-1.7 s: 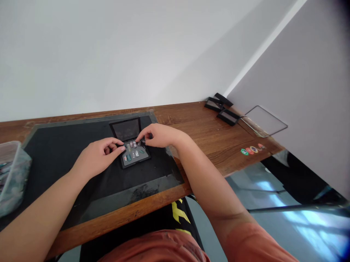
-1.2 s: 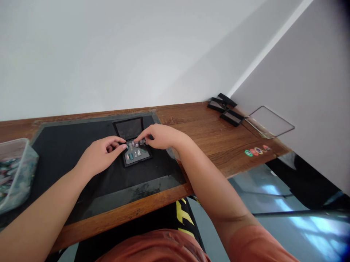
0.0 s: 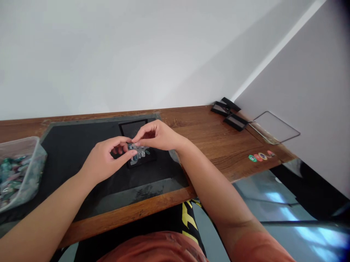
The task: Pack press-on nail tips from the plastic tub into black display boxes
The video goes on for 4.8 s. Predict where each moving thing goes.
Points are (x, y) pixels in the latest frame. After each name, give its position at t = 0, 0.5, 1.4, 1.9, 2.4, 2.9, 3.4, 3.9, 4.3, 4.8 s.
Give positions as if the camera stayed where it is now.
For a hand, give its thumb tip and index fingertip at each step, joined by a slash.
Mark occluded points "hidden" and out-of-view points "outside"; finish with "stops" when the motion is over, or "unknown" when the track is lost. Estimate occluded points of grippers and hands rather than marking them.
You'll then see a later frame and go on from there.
black display box filled with nail tips: (138, 143) (138, 143) (138, 143) (138, 143) (138, 143) (137, 152) (139, 159) (139, 160) (138, 161) (137, 162)
small clear backing strip: (132, 142) (130, 143) (129, 138) (21, 148) hidden hidden hidden hidden hidden hidden
left hand: (135, 151)/(132, 145) (131, 146)/(131, 144) (127, 140)/(128, 140) (32, 156)/(31, 157) unknown
right hand: (135, 145)/(134, 143) (132, 146)/(130, 144) (145, 115)/(143, 103) (141, 121)/(138, 123) (140, 125)/(141, 128) (140, 126)/(141, 134) (145, 139)/(147, 142) (147, 146)/(148, 146) (148, 149)/(149, 148) (148, 151)/(149, 150)

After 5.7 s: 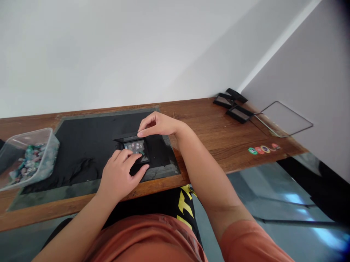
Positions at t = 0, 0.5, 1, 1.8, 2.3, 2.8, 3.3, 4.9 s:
black display box filled with nail tips: (133, 149) (134, 150) (134, 151) (134, 153) (133, 153) (133, 153) (136, 153) outside
left hand: (145, 164)/(141, 156) (145, 164)/(141, 155) (134, 159)/(128, 158) (127, 158)/(114, 167) (124, 160)/(115, 160) (132, 163)/(115, 139) (132, 164)/(116, 139) outside
right hand: (139, 137)/(140, 136) (139, 137)/(140, 136) (141, 145)/(141, 142) (142, 149)/(142, 144) (143, 156)/(143, 148) (144, 162)/(144, 157) (149, 162)/(132, 137) (144, 119)/(130, 100)

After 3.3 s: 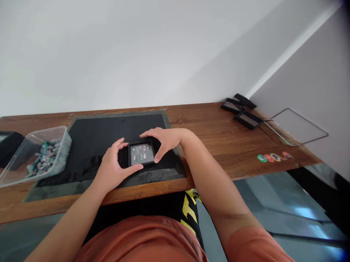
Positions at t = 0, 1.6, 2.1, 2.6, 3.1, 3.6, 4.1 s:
black display box filled with nail tips: (142, 154) outside outside outside outside outside outside
black display box filled with nail tips: (8, 145) (8, 145) (8, 145) (8, 145) (8, 145) outside outside
left hand: (139, 164)/(124, 139) outside outside (3, 151)/outside (14, 154)/outside (7, 156)/outside outside
right hand: (156, 163)/(139, 137) (155, 121)/(141, 103) (148, 112)/(142, 107) (141, 119)/(134, 116) (139, 125)/(131, 123) (136, 132)/(128, 128) (133, 137)/(127, 133)

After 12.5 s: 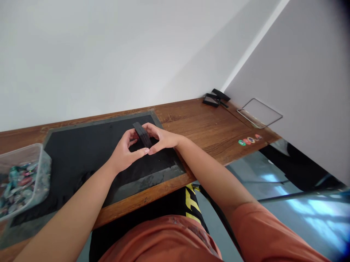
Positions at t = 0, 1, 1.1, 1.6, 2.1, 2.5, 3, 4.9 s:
empty black display box: (142, 135) (139, 136) (140, 137) (140, 140) (140, 137) (148, 131) (133, 126) (138, 134)
left hand: (147, 149)/(141, 132) (150, 150)/(138, 132) (150, 150)/(139, 132) (152, 155)/(140, 134) (149, 149)/(128, 131) (133, 135)/(127, 131) (121, 134)/(126, 133) unknown
right hand: (147, 155)/(142, 133) (144, 159)/(139, 133) (145, 159)/(140, 133) (146, 164)/(143, 135) (145, 154)/(146, 124) (148, 139)/(153, 113) (154, 126)/(160, 111) (151, 128)/(153, 121)

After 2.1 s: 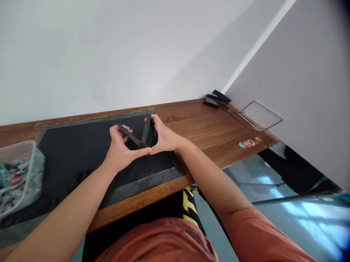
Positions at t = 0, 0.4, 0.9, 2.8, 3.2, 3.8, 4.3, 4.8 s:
empty black display box: (139, 136) (148, 130) (132, 124) (137, 134) stops
small bunch of colorful nail tips: hidden hidden hidden hidden outside (128, 136) (133, 145) (127, 142)
left hand: (148, 150)/(127, 130) (132, 134)/(126, 130) (119, 133)/(124, 132) unknown
right hand: (144, 154)/(146, 123) (148, 138)/(154, 112) (154, 126)/(160, 110) (151, 128)/(152, 120) (151, 128)/(152, 121) (145, 133)/(146, 124) (135, 147)/(135, 142) (137, 145)/(135, 141)

